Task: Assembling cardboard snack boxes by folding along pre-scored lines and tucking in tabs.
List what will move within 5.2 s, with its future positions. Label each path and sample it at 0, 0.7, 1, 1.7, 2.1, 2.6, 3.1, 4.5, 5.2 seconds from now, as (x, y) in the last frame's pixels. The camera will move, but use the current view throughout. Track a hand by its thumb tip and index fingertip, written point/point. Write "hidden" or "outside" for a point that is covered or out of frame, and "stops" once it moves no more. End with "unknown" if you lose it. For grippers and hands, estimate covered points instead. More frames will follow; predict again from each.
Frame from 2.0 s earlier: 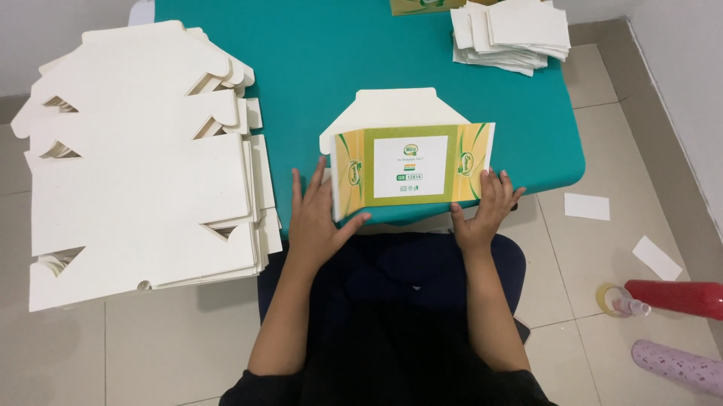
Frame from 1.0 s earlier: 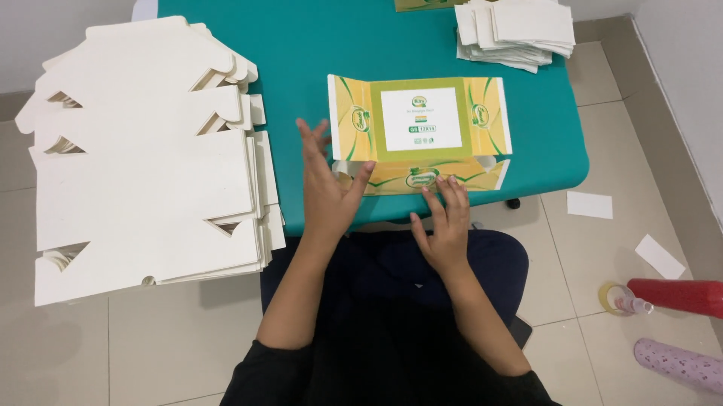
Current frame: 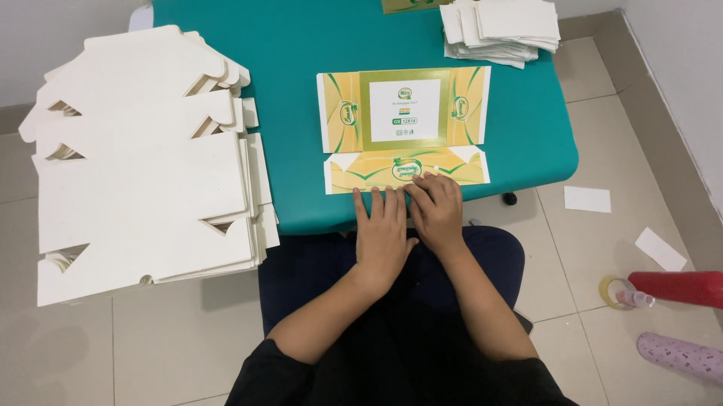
yellow-green printed cardboard snack box with white interior: (404, 129) (406, 129) (406, 132) (409, 129) (501, 110) (438, 149) (415, 146) stops
left hand: (413, 241)/(399, 191) (413, 237)/(399, 189) (400, 233)/(382, 191) (385, 247)/(371, 201) (369, 239)/(371, 219) (337, 207)/(352, 193) (329, 215)/(324, 204) (344, 219)/(334, 196) (346, 223)/(345, 196)
right hand: (410, 193)/(404, 183) (445, 188)/(434, 184) (423, 193)/(408, 185) (484, 112)/(489, 100) (566, 182)/(575, 162) (401, 216)/(380, 204) (356, 244)/(350, 204) (351, 225)/(347, 195) (400, 219)/(395, 201)

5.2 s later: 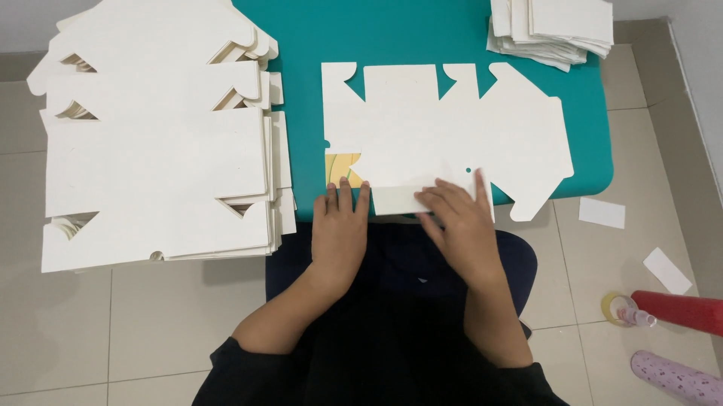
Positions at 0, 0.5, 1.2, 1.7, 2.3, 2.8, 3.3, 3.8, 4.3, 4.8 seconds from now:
yellow-green printed cardboard snack box with white interior: (444, 140) (443, 135) (442, 134) (443, 135) (445, 130) (449, 128) (446, 125) (442, 128) stops
left hand: (361, 212)/(364, 183) (384, 208)/(376, 182) (387, 210)/(376, 181) (385, 208)/(374, 184) (464, 251)/(467, 180) (452, 228)/(456, 174) (450, 229)/(459, 176) (459, 238)/(468, 175) (469, 236)/(485, 170) (468, 225)/(486, 169)
right hand: (420, 215)/(417, 195) (422, 175)/(429, 161) (436, 186)/(437, 176) (404, 194)/(403, 182) (429, 213)/(434, 183) (490, 196)/(507, 178) (462, 196)/(464, 180) (500, 219)/(502, 191) (514, 168)/(531, 165) (532, 186)/(531, 174)

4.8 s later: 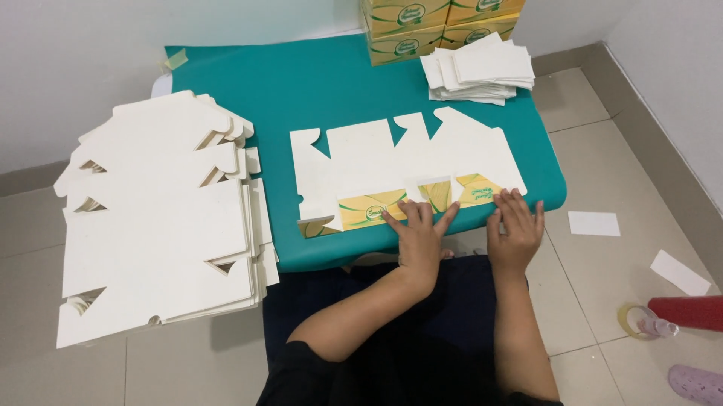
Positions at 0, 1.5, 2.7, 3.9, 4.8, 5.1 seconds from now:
yellow-green printed cardboard snack box with white interior: (404, 171) (377, 173) (379, 160) (390, 161) (419, 211) (421, 201)
left hand: (451, 254)/(453, 200) (417, 265)/(414, 229) (360, 262)/(361, 255) (363, 258)/(364, 259) (341, 286)/(340, 284) (307, 227)/(291, 205)
right hand: (498, 208)/(494, 197) (444, 262)/(435, 250) (381, 266)/(379, 263) (372, 260)/(367, 257) (442, 291)/(437, 280) (383, 269)/(378, 259)

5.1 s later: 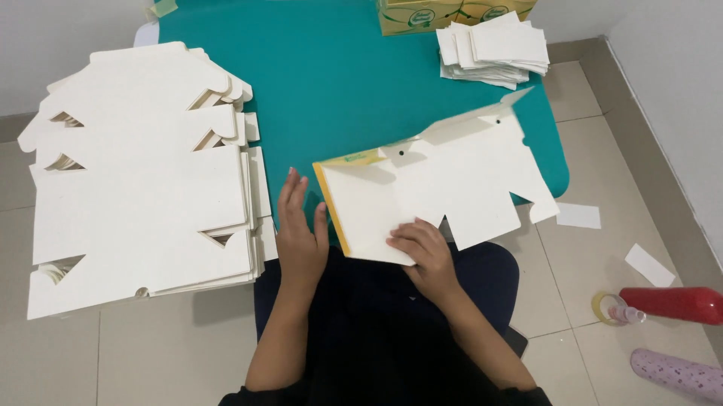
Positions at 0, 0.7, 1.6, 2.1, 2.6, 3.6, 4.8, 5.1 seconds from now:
yellow-green printed cardboard snack box with white interior: (435, 184) (421, 158) (426, 156) (430, 157) (430, 152) (428, 149) (428, 147) (424, 144)
left hand: (319, 202)/(305, 178) (351, 220)/(320, 186) (363, 221)/(338, 190) (368, 223)/(339, 191) (406, 233)/(378, 183) (400, 221)/(395, 178) (408, 227)/(389, 178) (416, 246)/(400, 194)
right hand: (392, 251)/(387, 240) (357, 186)/(370, 157) (373, 218)/(361, 196) (387, 225)/(384, 200) (412, 193)/(424, 169) (399, 214)/(401, 186) (468, 172)/(491, 156) (445, 163)/(455, 150)

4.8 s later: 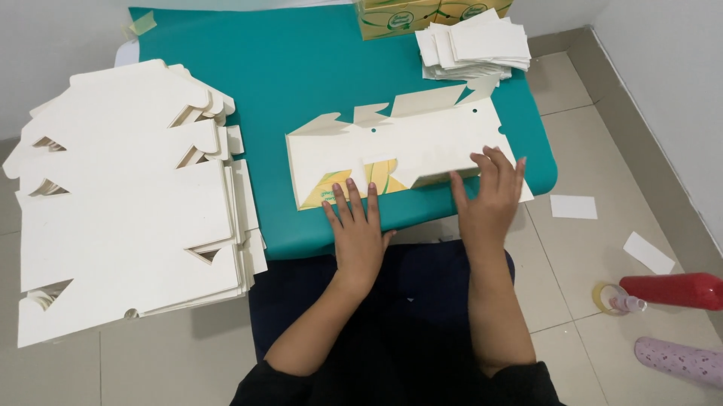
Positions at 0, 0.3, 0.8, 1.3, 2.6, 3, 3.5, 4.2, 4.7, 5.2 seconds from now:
yellow-green printed cardboard snack box with white interior: (407, 149) (403, 146) (393, 159) (390, 156) (376, 154) (381, 141) (357, 133) stops
left hand: (394, 230)/(371, 183) (403, 250)/(382, 200) (423, 238)/(417, 186) (420, 227)/(415, 187) (426, 225)/(425, 180) (436, 221)/(421, 172) (405, 165)/(380, 124) (407, 170)/(406, 157) stops
right hand: (449, 172)/(470, 155) (426, 164)/(436, 150) (415, 175)/(421, 159) (417, 206)/(417, 187) (463, 171)/(497, 144) (480, 164)/(504, 142) (444, 156)/(433, 161) (443, 149)/(439, 142) (446, 148)/(443, 138) (433, 154)/(423, 148)

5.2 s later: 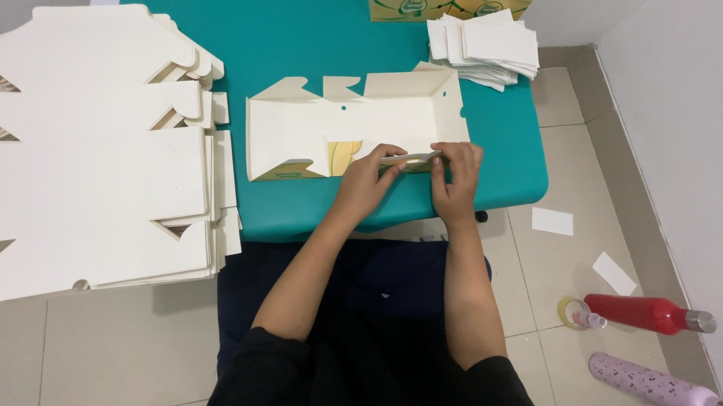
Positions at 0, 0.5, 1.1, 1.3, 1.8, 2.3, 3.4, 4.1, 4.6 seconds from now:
yellow-green printed cardboard snack box with white interior: (359, 123) (357, 124) (345, 124) (343, 123) (342, 121) (351, 113) (359, 103) (361, 108) (393, 127)
left hand: (403, 167)/(403, 155) (403, 168)/(403, 155) (382, 165)/(382, 143) (345, 186)/(327, 156) (346, 172)/(343, 170) (373, 155)/(370, 154) (392, 155)/(395, 150) (369, 169)/(383, 164) (342, 157)/(347, 164)
right hand: (436, 154)/(428, 147) (435, 155)/(413, 142) (418, 154)/(406, 141) (419, 156)/(404, 141) (421, 155)/(405, 137) (419, 158)/(404, 145) (419, 157)/(408, 148) (485, 145)/(482, 120) (441, 154)/(426, 137)

